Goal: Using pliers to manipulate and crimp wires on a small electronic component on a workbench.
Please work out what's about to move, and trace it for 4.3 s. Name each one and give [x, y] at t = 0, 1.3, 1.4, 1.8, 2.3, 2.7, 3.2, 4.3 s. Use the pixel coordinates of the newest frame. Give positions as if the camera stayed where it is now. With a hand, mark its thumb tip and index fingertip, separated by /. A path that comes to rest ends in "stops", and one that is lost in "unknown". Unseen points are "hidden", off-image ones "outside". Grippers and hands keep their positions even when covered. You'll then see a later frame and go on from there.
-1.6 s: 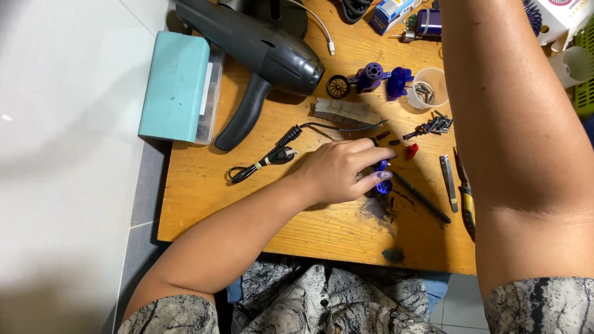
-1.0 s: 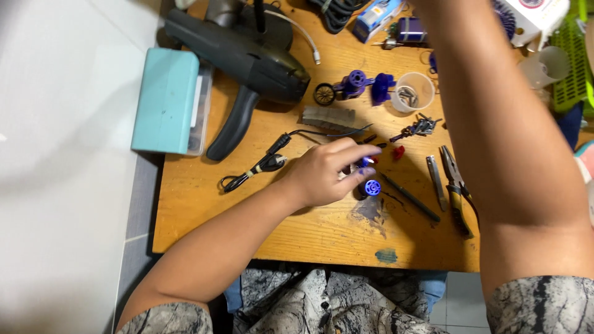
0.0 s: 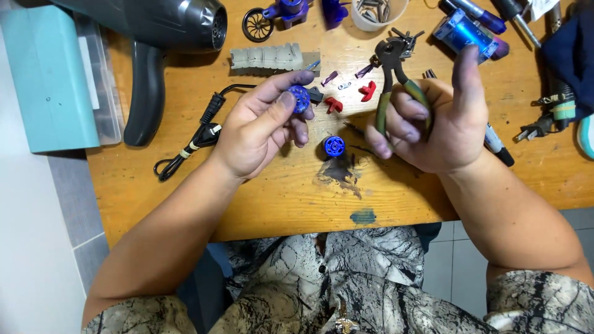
green-handled cutting pliers: [394, 74] [344, 135] [344, 134] [343, 134] [343, 126] [352, 129] [343, 130] [344, 135]
round blue motor end cap: [298, 98] [309, 107] [309, 109] [308, 101] [300, 102] [301, 100] [308, 109] [316, 120]
left hand: [291, 103]/[310, 78] [295, 109]/[320, 83] [295, 110]/[320, 84] [296, 109]/[313, 80] [288, 109]/[306, 80] [288, 110]/[306, 79] [301, 126]/[316, 91] [309, 132]/[322, 98]
right hand: [476, 56]/[426, 125] [403, 108]/[389, 162] [403, 108]/[388, 164] [398, 108]/[386, 163] [401, 101]/[388, 156] [408, 100]/[391, 157] [399, 109]/[391, 162] [400, 116]/[390, 166]

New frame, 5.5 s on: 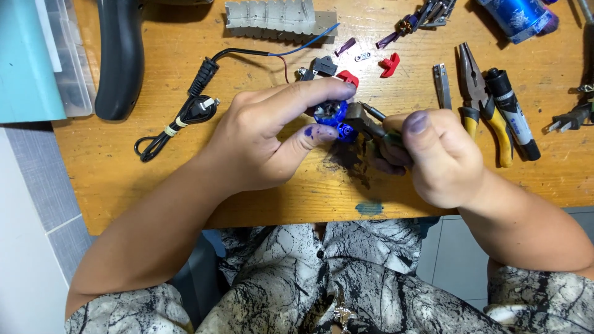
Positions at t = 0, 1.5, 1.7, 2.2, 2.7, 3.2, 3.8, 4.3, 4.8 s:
green-handled cutting pliers: [371, 130] [373, 114] [376, 109] [423, 45] [422, 53] [409, 73] [387, 83] [374, 91] [380, 89]
round blue motor end cap: [330, 111] [311, 97] [303, 90] [320, 127] [316, 105] stops
small black switch with red wire: hidden hidden hidden [306, 80] [306, 80] [301, 77] [320, 87] stops
bundled black power cord: [175, 127] [175, 127] [175, 127] [175, 127] [175, 127] [175, 127] [175, 116] [177, 113] [178, 112]
left hand: [334, 129]/[344, 91] [320, 110]/[327, 70] [320, 109]/[325, 61] [310, 134]/[326, 101] [310, 99]/[314, 55] [303, 80]/[302, 61] [317, 102]/[328, 71] [311, 104]/[327, 50] [307, 101]/[326, 54]
right hand: [415, 118]/[414, 169] [384, 125]/[412, 139] [393, 122]/[416, 135] [455, 40]/[459, 103] [454, 50]/[460, 108] [447, 75]/[443, 134] [403, 98]/[424, 125] [373, 104]/[411, 113] [389, 100]/[424, 127]

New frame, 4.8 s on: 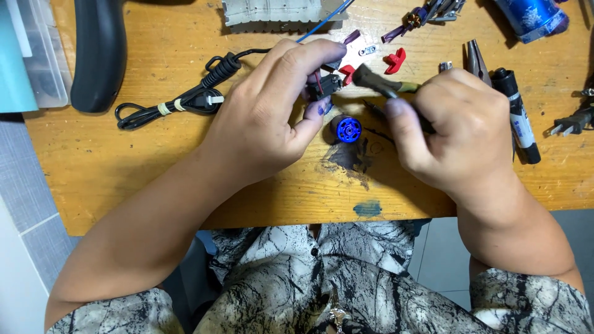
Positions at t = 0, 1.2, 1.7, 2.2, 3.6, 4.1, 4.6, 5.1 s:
green-handled cutting pliers: [386, 87] [382, 98] [383, 97] [381, 104] [376, 118] [372, 120] [378, 118] [373, 118]
small black switch with red wire: [326, 86] [336, 102] [336, 95] [333, 106] [330, 96] [331, 102] stops
bundled black power cord: [170, 107] [176, 104] [175, 103] [184, 101] [191, 99] stops
left hand: [310, 99]/[335, 49] [325, 102]/[345, 85] [324, 102]/[320, 89] [336, 110]/[331, 95] [335, 112]/[335, 78] [335, 117]/[333, 88] [327, 111]/[332, 88] [327, 111]/[333, 85]
right hand: [395, 100]/[430, 129] [383, 109]/[419, 134] [385, 110]/[423, 140] [384, 119]/[420, 145] [389, 127]/[421, 155] [386, 127]/[417, 154] [389, 123]/[423, 153] [385, 125]/[421, 151]

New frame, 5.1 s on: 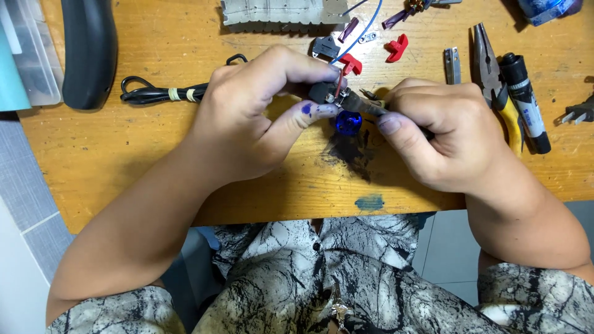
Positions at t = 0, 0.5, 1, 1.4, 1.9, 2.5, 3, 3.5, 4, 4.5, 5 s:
bundled black power cord: [181, 95] [181, 95] [180, 95] [183, 93] [186, 93] [195, 93] stops
gray mica heating element: [280, 10] [280, 10] [282, 9] [284, 10] [289, 17] [290, 18] [290, 23] stops
left hand: [323, 103]/[327, 75] [310, 99]/[324, 74] [314, 98]/[324, 69] [313, 98]/[323, 70] [325, 109]/[323, 80] [336, 116]/[345, 83] [331, 102]/[335, 86] [335, 113]/[340, 89] [334, 109]/[335, 89] [334, 106]/[332, 91] [334, 105]/[322, 98]
right hand: [384, 115]/[422, 142] [384, 115]/[427, 143] [382, 109]/[421, 132] [386, 116]/[425, 141] [388, 120]/[432, 151] [390, 125]/[434, 155] [383, 120]/[429, 150] [391, 120]/[437, 150] [388, 124]/[433, 153] stops

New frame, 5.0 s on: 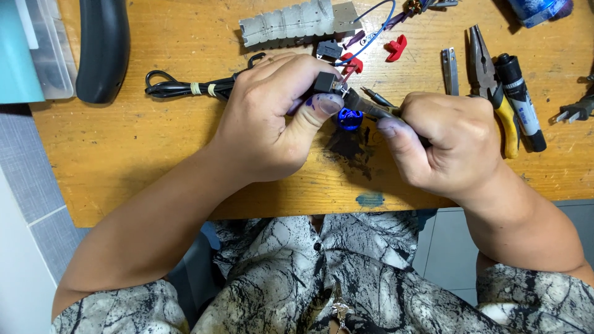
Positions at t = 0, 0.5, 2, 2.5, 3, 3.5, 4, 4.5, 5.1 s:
green-handled cutting pliers: [375, 109] [375, 110] [379, 117] [379, 83] [375, 91] [372, 94] [373, 93] [377, 93] [379, 113]
small black switch with red wire: [327, 83] [327, 81] [334, 107] [333, 61] [330, 69] [329, 77] [329, 79] [334, 75] [331, 94]
gray mica heating element: [296, 23] [296, 23] [299, 32] [310, 32] stops
left hand: [337, 97]/[325, 93] [338, 94]/[314, 98] [307, 88]/[344, 89] unknown
right hand: [390, 122]/[430, 148] [387, 121]/[430, 147] [393, 122]/[429, 149] [397, 91]/[436, 131] [391, 99]/[430, 132] [388, 104]/[426, 133] [387, 104]/[425, 131] [393, 101]/[433, 128] [398, 120]/[430, 146]

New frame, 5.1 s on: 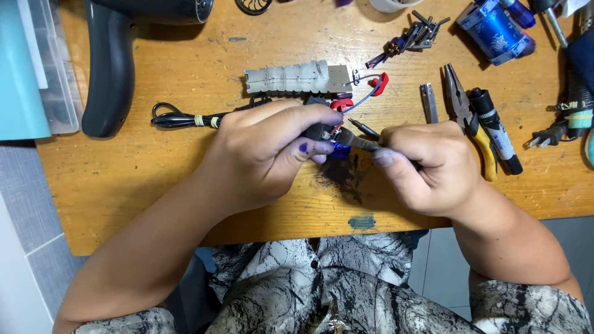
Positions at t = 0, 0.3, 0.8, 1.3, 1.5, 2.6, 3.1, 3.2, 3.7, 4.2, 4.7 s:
green-handled cutting pliers: [364, 145] [365, 149] [368, 128] [366, 136] [364, 134] [364, 145] [363, 150] [367, 155] [372, 156] [374, 154] [367, 146]
small black switch with red wire: [318, 132] [319, 141] [319, 116] [317, 110] [320, 114] [319, 126] [326, 135] [329, 139] [336, 141] [338, 146] [330, 133]
left hand: [321, 136]/[335, 119] [307, 134]/[330, 128] [327, 132]/[332, 87] [325, 125]/[336, 89] [328, 131]/[334, 91] [330, 142]/[332, 119] [332, 145]/[335, 125] [334, 151]/[337, 128] [335, 145]/[344, 131] [336, 148]/[348, 136] [333, 147]/[341, 122]
right hand: [381, 152]/[413, 174] [380, 153]/[414, 176] [382, 141]/[407, 158] [379, 147]/[399, 169] [376, 145]/[401, 170] [375, 151]/[408, 178] [367, 162]/[354, 156] [360, 168]/[362, 167] [342, 167]/[373, 167] [353, 155]/[381, 162] [351, 153]/[344, 130]

